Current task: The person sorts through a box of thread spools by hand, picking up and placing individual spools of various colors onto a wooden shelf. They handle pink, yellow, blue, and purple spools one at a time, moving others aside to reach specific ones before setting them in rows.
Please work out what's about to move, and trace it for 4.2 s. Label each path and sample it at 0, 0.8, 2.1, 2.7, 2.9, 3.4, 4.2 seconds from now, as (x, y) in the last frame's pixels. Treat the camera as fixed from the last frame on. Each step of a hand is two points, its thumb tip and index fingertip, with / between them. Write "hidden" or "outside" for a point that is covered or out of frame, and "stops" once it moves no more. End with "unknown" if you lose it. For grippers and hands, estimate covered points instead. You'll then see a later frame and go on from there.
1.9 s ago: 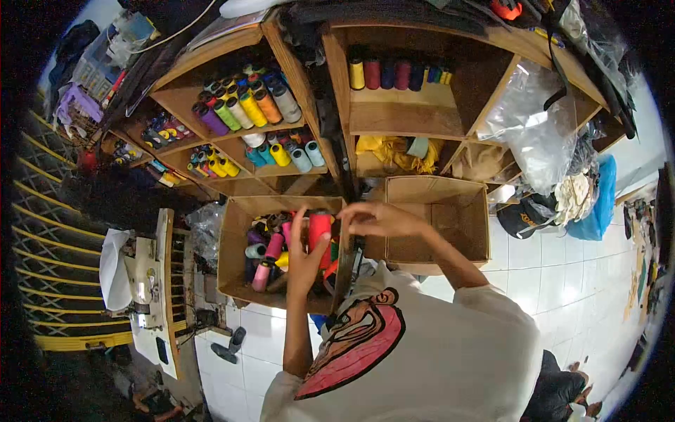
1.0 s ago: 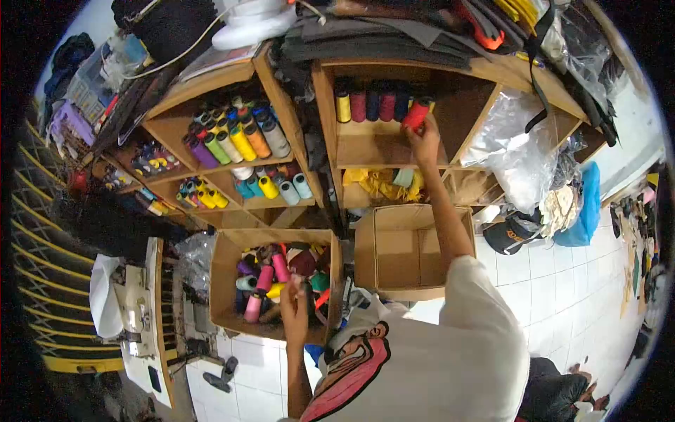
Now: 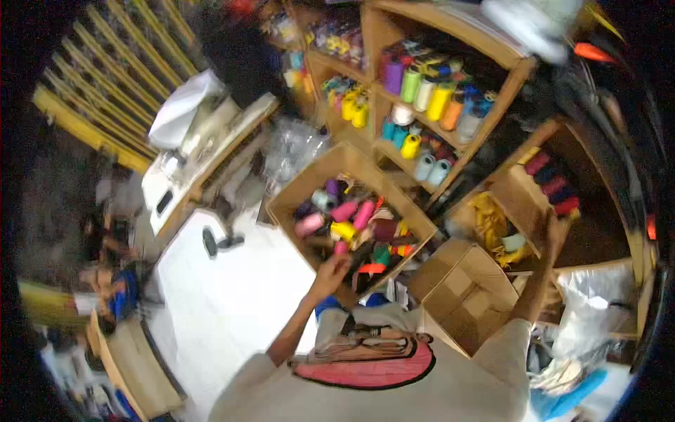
tan thread spool: (320, 241) (320, 241) hidden (333, 226) (329, 228) (353, 260) (369, 244)
left hand: (347, 265)/(349, 259) (351, 270)/(346, 256) (335, 238)/(322, 224) (340, 231)/(328, 228) (336, 221)/(341, 221) (359, 251)/(371, 253) (379, 231)/(383, 224)
right hand: (553, 209)/(559, 204) (456, 254)/(466, 237) (436, 268)/(440, 257) (432, 269)/(434, 259) (427, 267)/(429, 257) (408, 257)/(410, 248) (431, 240)/(432, 229)

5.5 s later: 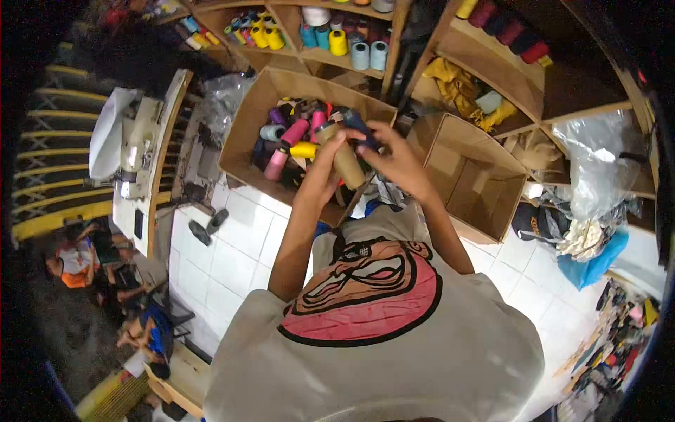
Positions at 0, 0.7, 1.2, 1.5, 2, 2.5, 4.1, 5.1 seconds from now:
tan thread spool: (344, 158) (394, 140) (551, 69) (546, 65) (542, 64) hidden (547, 65) (547, 65)
navy thread spool: (361, 132) (397, 164) (355, 178) (346, 186) (347, 182) (347, 189) (418, 68) hidden
left hand: (341, 134)/(357, 139) (364, 121)/(399, 129) (323, 151)/(353, 155) (315, 162)/(341, 164) (321, 157)/(343, 159) (328, 164)/(347, 166) (340, 167)/(346, 152) (324, 201)/(335, 187)
right hand: (364, 149)/(368, 126) (422, 164)/(426, 138) (555, 63)/(566, 59) (547, 63)/(555, 54) (549, 62)/(553, 57) (540, 69)/(555, 56) (416, 75)/(421, 72) (479, 24)/(474, 22)

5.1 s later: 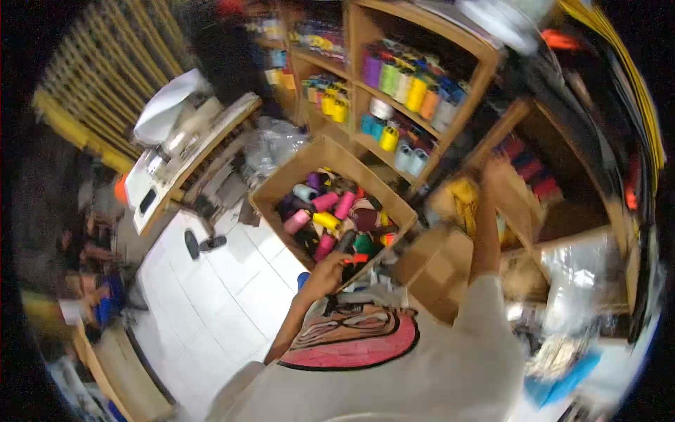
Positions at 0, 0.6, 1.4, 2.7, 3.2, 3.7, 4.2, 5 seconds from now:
dark brown thread spool: hidden hidden hidden hidden hidden hidden (367, 221) (440, 184)
purple thread spool: (314, 183) (314, 183) (314, 183) (314, 183) (316, 182) (324, 168) (350, 200) (349, 210)
left hand: (338, 266)/(351, 259) (345, 268)/(350, 261) (346, 244)/(341, 234) (367, 220)/(364, 210) (320, 183)/(311, 177) (330, 170)/(319, 165) (359, 208)/(351, 201) (355, 217)/(353, 208)
right hand: (506, 156)/(502, 153) (487, 190)/(490, 182) (377, 245)/(379, 235) (394, 265)/(393, 259) (372, 232)/(368, 226) (375, 236)/(371, 230) (376, 233)/(373, 227) (439, 184)/(440, 175)

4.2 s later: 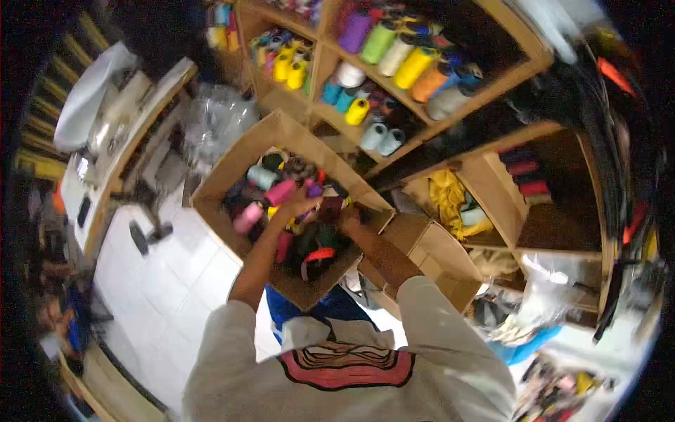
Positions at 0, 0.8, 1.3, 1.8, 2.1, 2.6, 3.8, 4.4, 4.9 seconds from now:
dark brown thread spool: (330, 210) (433, 200) (460, 197) (494, 183) (508, 163) (508, 148) stops
purple thread spool: (312, 191) (312, 201) (311, 212) (314, 221) (378, 256) (394, 266) (431, 269) (529, 194) (518, 161)
left hand: (325, 206)/(313, 191) (319, 211)/(314, 198) (317, 222)/(311, 207) (323, 226)/(319, 223) (377, 248)/(384, 240) (393, 259)/(397, 237) (424, 242)/(429, 266) (365, 269)/(386, 269) (344, 283)/(362, 279)
right hand: (339, 220)/(335, 212) (445, 204)/(438, 182) (455, 209)/(460, 190) (483, 188)/(490, 181) (499, 165)/(510, 164) (496, 152)/(510, 155) (430, 286)/(434, 254) (514, 194)/(523, 188) (501, 162)/(518, 165)

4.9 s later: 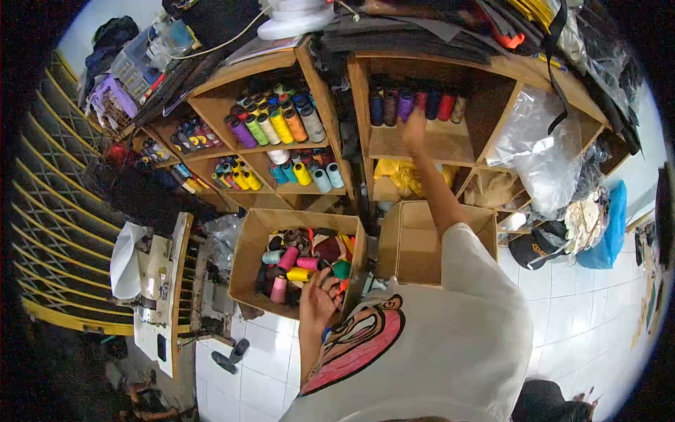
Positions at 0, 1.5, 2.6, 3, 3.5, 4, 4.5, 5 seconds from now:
bright pink thread spool: (308, 263) (308, 263) (301, 265) (309, 261) (303, 259) (333, 249) (411, 139) (424, 112)
left hand: (310, 277)/(327, 270) (327, 292)/(327, 289) (306, 260)/(314, 260) (321, 253)/(325, 255) (316, 264)/(323, 264) (343, 269)/(328, 258) (346, 274)/(344, 266) (358, 263)/(359, 254)
right hand: (399, 118)/(413, 107) (338, 252)/(334, 242) (348, 267)/(345, 256) (351, 271)/(346, 262) (341, 260)/(338, 250) (332, 269)/(333, 249) (398, 152)/(410, 144) (414, 121)/(428, 116)

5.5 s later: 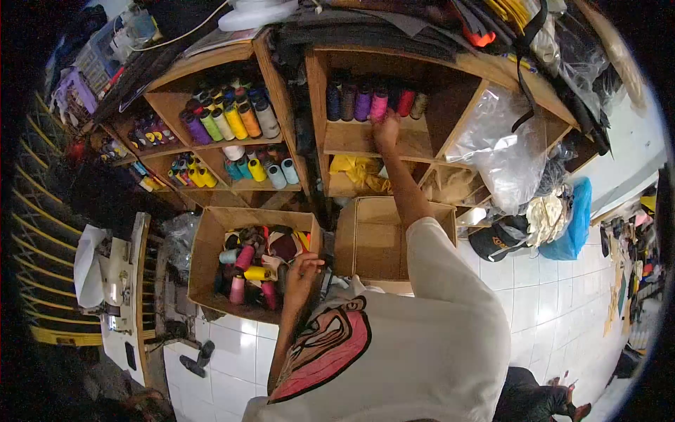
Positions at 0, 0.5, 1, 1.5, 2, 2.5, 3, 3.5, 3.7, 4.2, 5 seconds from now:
dark gray thread spool: (284, 278) (284, 278) (284, 278) (284, 278) (284, 278) (284, 278) (285, 277) (287, 276) (288, 275) (285, 276) (267, 267)
left hand: (313, 263)/(316, 256) (317, 271)/(318, 262) (320, 285)/(322, 276) (311, 250)/(308, 233) (437, 236)/(435, 238) (364, 285)/(376, 273) (286, 265)/(283, 265) (294, 283)/(278, 273) (298, 285)/(279, 273) (298, 283)/(275, 274) (282, 274)/(267, 271)
right hand: (369, 116)/(385, 108) (378, 119)/(388, 109) (379, 120)/(386, 110) (375, 123)/(384, 114) (378, 118)/(388, 104) (379, 121)/(391, 111) (373, 151)/(382, 137) (374, 210)/(379, 198) (373, 218)/(377, 203) (359, 224)/(361, 210) (315, 237)/(313, 226)

